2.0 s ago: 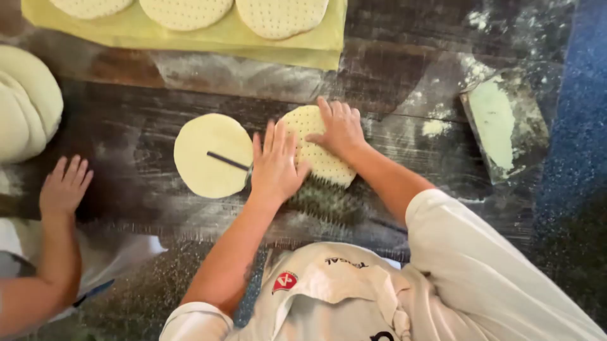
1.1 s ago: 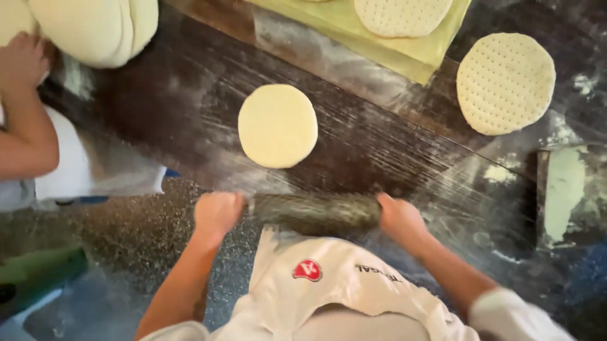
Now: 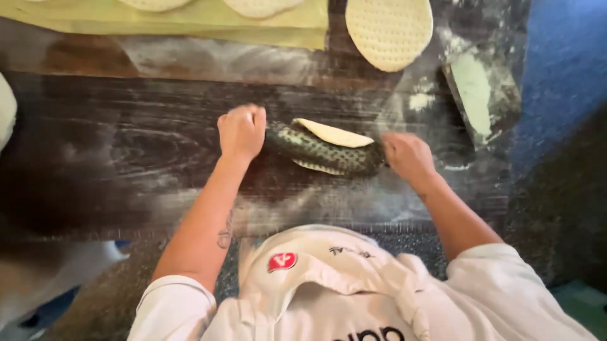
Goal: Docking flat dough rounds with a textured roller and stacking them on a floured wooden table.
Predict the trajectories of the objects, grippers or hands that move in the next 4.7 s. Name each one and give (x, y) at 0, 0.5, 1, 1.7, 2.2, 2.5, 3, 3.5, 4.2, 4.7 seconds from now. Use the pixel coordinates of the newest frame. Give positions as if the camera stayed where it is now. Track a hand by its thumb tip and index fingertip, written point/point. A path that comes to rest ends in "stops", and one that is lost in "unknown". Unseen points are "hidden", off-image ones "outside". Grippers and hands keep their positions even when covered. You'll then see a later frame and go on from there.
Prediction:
spiked metal docking roller: (322, 151) (329, 153) (334, 153) (314, 197) (314, 184) (289, 190) hidden hidden (299, 188) (299, 188)
flat dough round: (332, 136) (320, 134) (321, 128) (323, 143) (389, 23) stops
flat dough round: hidden hidden hidden hidden hidden outside outside outside (132, 121) (196, 139)
left hand: (264, 111)/(259, 124) (288, 112)/(283, 119) (291, 117)/(283, 123) (321, 206)/(312, 176) (292, 194)/(276, 170) (266, 218)/(265, 171) (224, 218)/(231, 211) (176, 203)/(190, 187) (92, 138)/(115, 134) (183, 166)/(184, 166)
right hand: (387, 147)/(384, 141) (352, 153)/(338, 139) (340, 119)/(339, 116) (319, 123)/(328, 107) (302, 40)/(299, 26) outside outside outside (170, 107)/(187, 107) (244, 119)/(244, 102)

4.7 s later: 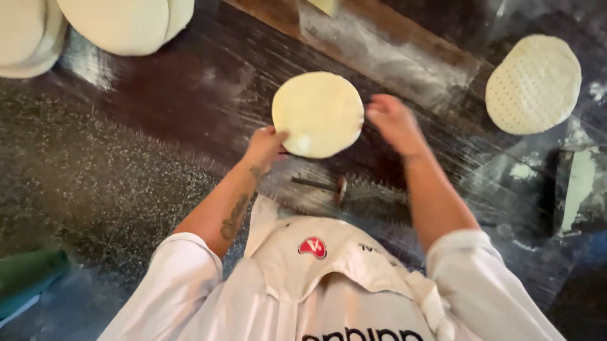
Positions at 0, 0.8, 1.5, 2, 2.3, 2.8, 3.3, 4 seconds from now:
spiked metal docking roller: (384, 200) (389, 208) (316, 66) (322, 132) (323, 136) (330, 129) (319, 149) (325, 187)
flat dough round: (318, 114) (319, 114) (318, 69) (316, 113) (311, 116) (309, 105) (321, 107) (493, 76)
left hand: (289, 132)/(285, 131) (320, 189)/(313, 196) (247, 49)/(238, 69) (275, 86)/(273, 99) (269, 102)/(271, 110) (271, 105)/(269, 106) (325, 118)/(314, 91) (322, 204)/(326, 185)
right hand: (367, 115)/(372, 100) (443, 200)/(436, 208) (384, 41)/(391, 51) (342, 102)/(331, 93) (342, 130)/(332, 117) (323, 87)/(330, 87) (303, 97)/(301, 69) (592, 106)/(595, 105)

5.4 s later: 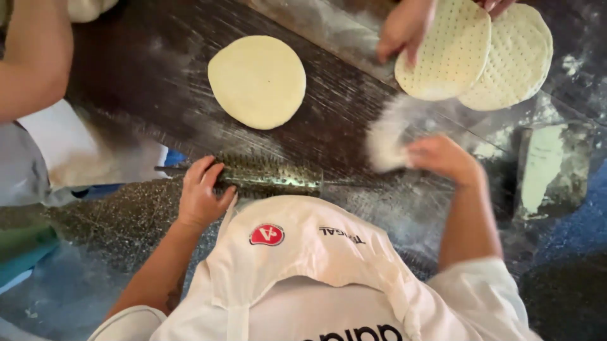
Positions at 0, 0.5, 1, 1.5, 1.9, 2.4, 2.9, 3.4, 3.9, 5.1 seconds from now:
spiked metal docking roller: (266, 177) (260, 180) (302, 203) (348, 131) (351, 140) (360, 158) (364, 162) (360, 184) (341, 208) (318, 146)
flat dough round: (257, 81) (249, 79) (360, 143) (358, 128) (365, 128) (356, 135) (357, 131) (361, 136) (369, 148) (487, 43)
left hand: (232, 185)/(221, 161) (199, 197)/(194, 176) (243, 211)/(236, 194) (293, 90)/(286, 88) (294, 100)/(296, 98) (322, 125)/(315, 127) (323, 126)/(315, 128) (321, 159)/(320, 152) (344, 225)/(341, 201) (251, 133)/(242, 145)
right hand: (427, 147)/(418, 142) (274, 91)/(280, 77) (379, 196)/(379, 192) (419, 145)/(420, 146) (414, 149)/(414, 142) (388, 149)/(384, 138) (384, 140)/(381, 130) (370, 105)/(378, 95) (388, 124)/(391, 109) (388, 137)/(379, 129)

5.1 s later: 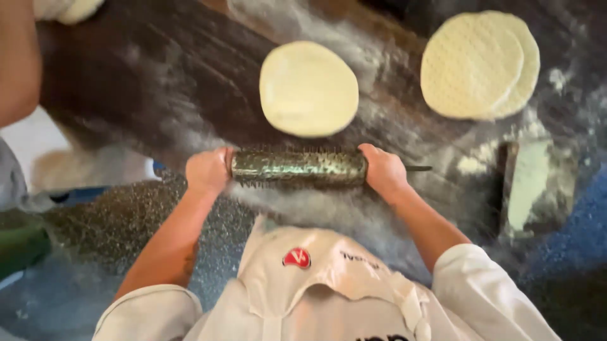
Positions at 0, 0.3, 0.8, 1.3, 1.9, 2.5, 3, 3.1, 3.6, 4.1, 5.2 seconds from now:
spiked metal docking roller: (299, 168) (298, 52) (294, 121) (307, 140) (288, 176) (291, 213) (296, 213) (295, 214) (278, 70) (275, 119) (280, 131)
flat dough round: (308, 88) (310, 63) (310, 99) (301, 110) (309, 130) (456, 84) (471, 77) (471, 77) (471, 77) (471, 77) hidden
flat dough round: hidden hidden hidden hidden (38, 82) (38, 82) (38, 82) (38, 82) (289, 70) (267, 97) (266, 103)
left hand: (231, 152)/(222, 163) (228, 28)/(219, 44) (228, 83)/(219, 94) (265, 99)/(257, 104) (302, 177)/(285, 142) (281, 224)/(276, 200) (228, 200)/(221, 213) (228, 201)/(219, 214) (206, 57)/(201, 71) (219, 90)/(216, 95) (232, 103)/(231, 107)
right hand: (370, 160)/(362, 151) (370, 50)/(368, 51) (363, 122)/(364, 119) (310, 107)/(316, 103) (292, 126)/(297, 89) (481, 88)/(501, 80) (363, 209)/(363, 205) (362, 205)/(362, 202) (349, 55)/(347, 64) (308, 111)/(300, 93) (282, 92)/(288, 82)

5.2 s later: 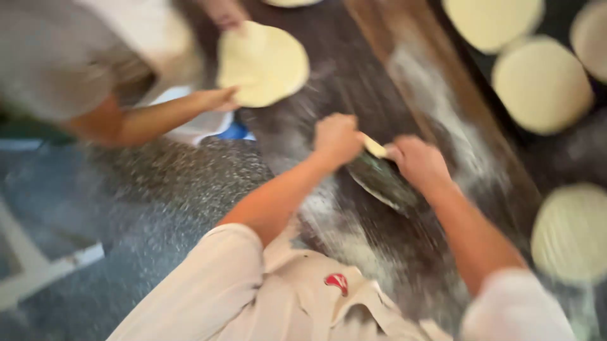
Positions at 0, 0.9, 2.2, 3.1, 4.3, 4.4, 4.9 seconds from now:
spiked metal docking roller: (379, 178) (338, 251) (331, 245) (369, 148) (386, 226) (385, 219) (348, 250)
flat dough round: (374, 147) (421, 189) (567, 216) stops
flat dough round: (263, 63) (263, 63) (263, 63) (390, 137) (386, 198) (403, 196) (382, 205)
left hand: (357, 135)/(351, 136) (338, 266)/(342, 231) (285, 207)/(270, 209) (324, 98)/(304, 109) (364, 167)/(356, 164) (358, 171)/(355, 167) (352, 270)/(366, 241)
right hand: (393, 147)/(402, 142) (450, 193)/(461, 182) (416, 279)/(417, 276) (434, 178)/(431, 171) (414, 194)/(415, 195) (429, 169)/(435, 180) (390, 190)/(406, 178)

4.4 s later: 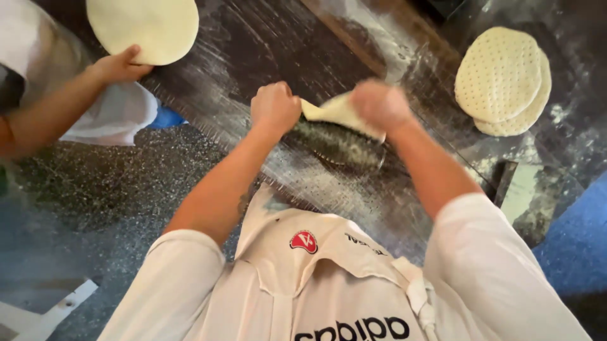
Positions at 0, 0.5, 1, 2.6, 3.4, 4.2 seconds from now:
spiked metal docking roller: (332, 142) (305, 184) (304, 192) (304, 197) (306, 194) (309, 191)
flat dough round: (341, 114) (331, 132) (501, 85) stops
flat dough round: (142, 23) (142, 23) (142, 23) (142, 23) (339, 127) (329, 138)
left hand: (289, 103)/(285, 102) (316, 202)/(319, 169) (306, 205)/(308, 176) (309, 211)/(309, 182) (312, 208)/(312, 179) (250, 151)/(234, 161)
right hand: (357, 77)/(367, 87) (332, 115)/(343, 97) (565, 165)/(565, 174) (547, 180)/(568, 182) (366, 143)/(368, 123) (374, 200)/(375, 197)

